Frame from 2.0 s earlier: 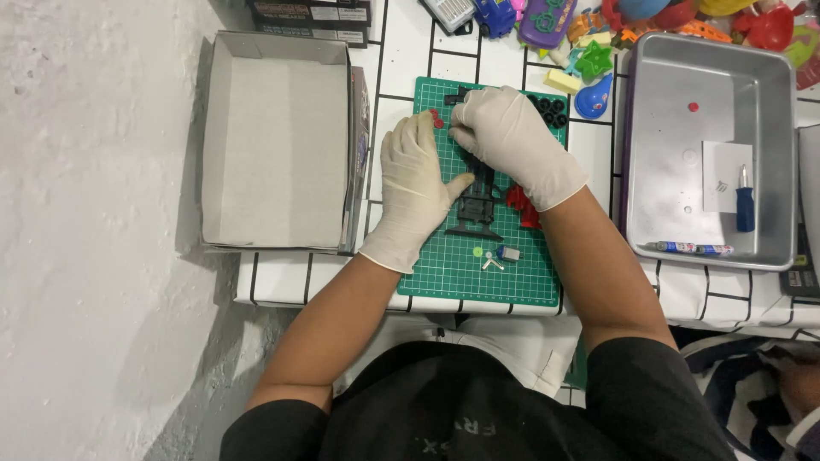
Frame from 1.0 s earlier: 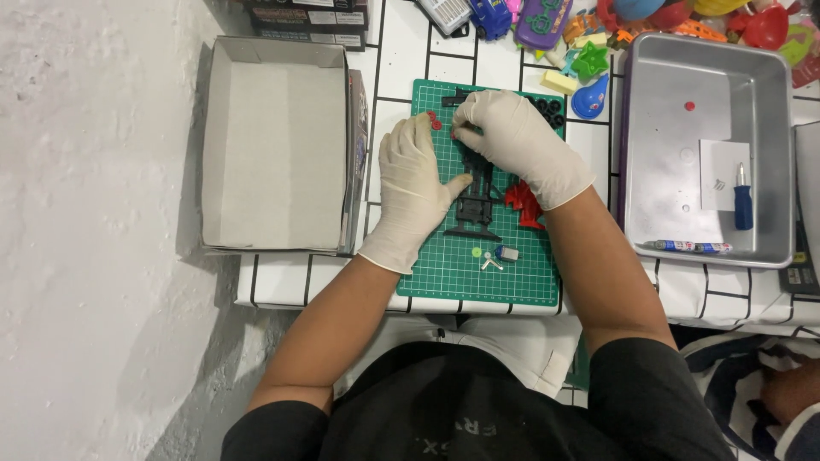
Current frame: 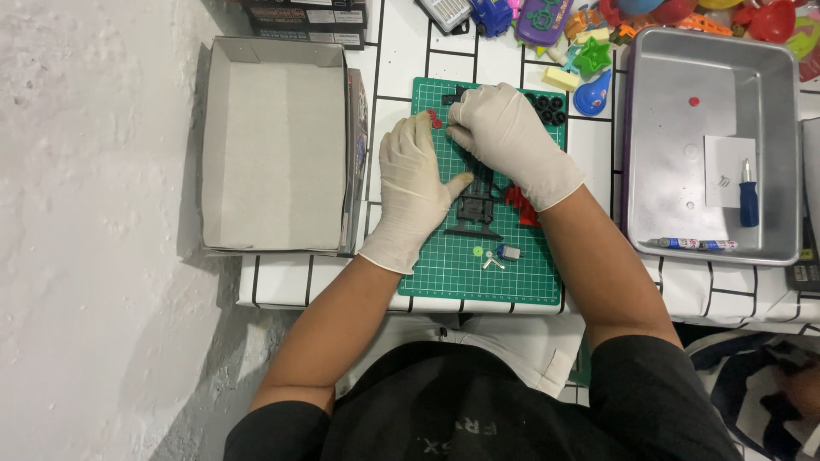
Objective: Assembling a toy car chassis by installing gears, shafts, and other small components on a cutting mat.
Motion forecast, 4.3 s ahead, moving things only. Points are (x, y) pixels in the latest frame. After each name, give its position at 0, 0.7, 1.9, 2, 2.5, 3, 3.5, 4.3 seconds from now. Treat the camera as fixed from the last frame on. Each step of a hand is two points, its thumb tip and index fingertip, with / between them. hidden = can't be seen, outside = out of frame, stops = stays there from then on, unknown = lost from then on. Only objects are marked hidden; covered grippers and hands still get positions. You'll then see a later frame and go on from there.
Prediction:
right hand: (459, 125)/(468, 130) (457, 131)/(454, 123) (460, 132)/(462, 131) (458, 131)/(462, 131) (453, 125)/(467, 126) (463, 122)/(470, 122) (460, 132)/(463, 131) (486, 151)/(484, 133)

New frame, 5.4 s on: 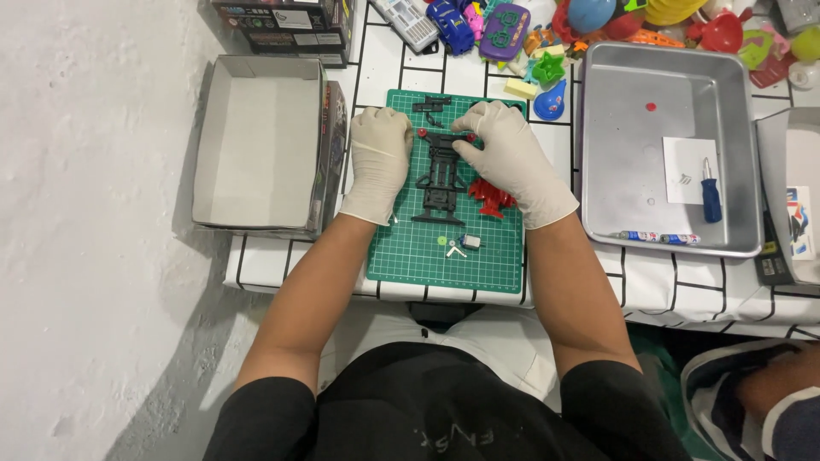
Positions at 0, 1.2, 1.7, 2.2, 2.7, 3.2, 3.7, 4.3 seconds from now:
left hand: (410, 130)/(405, 131) (442, 218)/(445, 183) (442, 217)/(437, 192) (441, 216)/(437, 194) (443, 216)/(436, 192) (445, 207)/(429, 174) (386, 143)/(395, 131) (403, 118)/(407, 115)
right hand: (460, 146)/(455, 134) (470, 217)/(469, 211) (461, 219)/(462, 211) (463, 217)/(462, 213) (463, 223)/(467, 215) (484, 200)/(485, 186) (509, 195)/(500, 187) (509, 198)/(500, 193)

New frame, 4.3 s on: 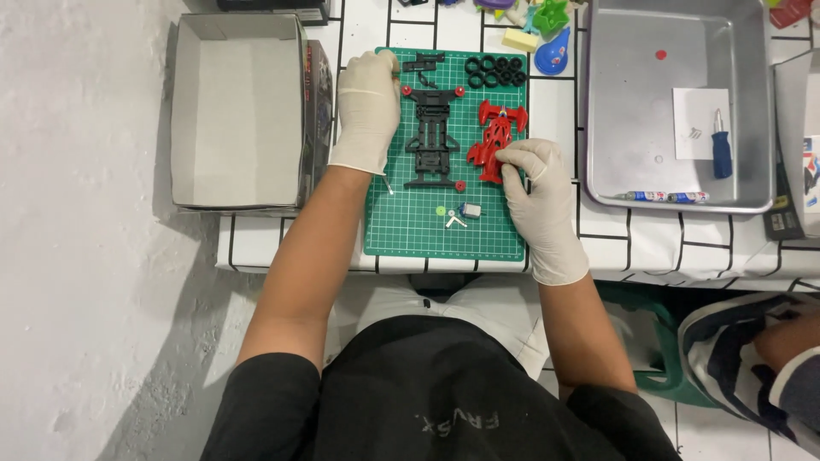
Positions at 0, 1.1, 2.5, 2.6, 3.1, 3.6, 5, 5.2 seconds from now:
small red roller: (395, 74) (419, 180) (397, 185) (397, 185) (397, 185) hidden hidden hidden
left hand: (389, 78)/(394, 75) (400, 191)/(392, 175) (372, 179)/(370, 151) (365, 180)/(368, 152) (362, 179)/(364, 150) (438, 191)/(433, 147) (441, 183)/(442, 154) (441, 183)/(442, 154)
right hand: (507, 161)/(497, 157) (424, 183)/(426, 174) (411, 153)/(405, 141) (399, 140)/(392, 126) (391, 130)/(395, 128) (462, 172)/(466, 171) (466, 185)/(464, 182) (470, 185)/(470, 180)

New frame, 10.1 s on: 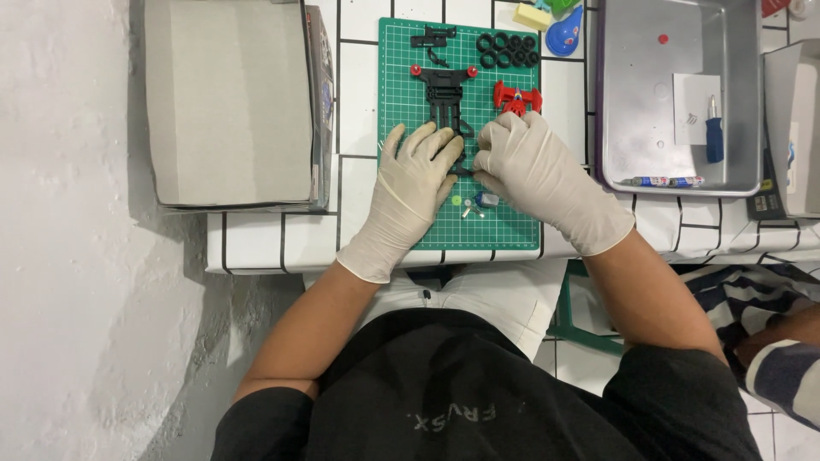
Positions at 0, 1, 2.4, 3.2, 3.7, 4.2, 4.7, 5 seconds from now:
left hand: (458, 173)/(460, 141) (411, 180)/(375, 131) (421, 176)/(412, 174) stops
right hand: (487, 173)/(486, 167) (403, 129)/(401, 122) (421, 172)/(419, 171) (427, 177)/(429, 177) (430, 177)/(427, 172) (425, 177)/(428, 176) stops

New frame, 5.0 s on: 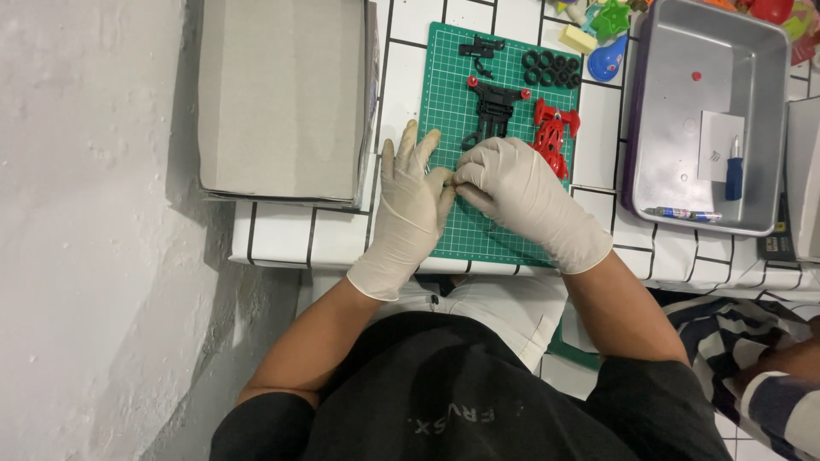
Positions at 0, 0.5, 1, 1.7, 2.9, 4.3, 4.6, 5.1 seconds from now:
black rubber tire: (530, 77) (530, 77) (530, 77) (530, 77) hidden (561, 77) stops
left hand: (454, 187)/(449, 181) (457, 186)/(450, 182) (434, 185)/(427, 132) (441, 192)/(431, 137) (534, 88)/(532, 79) (565, 91)/(571, 56) (568, 87)/(573, 57) (568, 82)/(577, 64)
right hand: (461, 182)/(466, 186) (463, 185)/(462, 182) (483, 199)/(480, 154) (543, 190)/(557, 151) (573, 92)/(571, 83) (555, 85)/(579, 58) (554, 90)/(574, 64) (551, 90)/(567, 73)

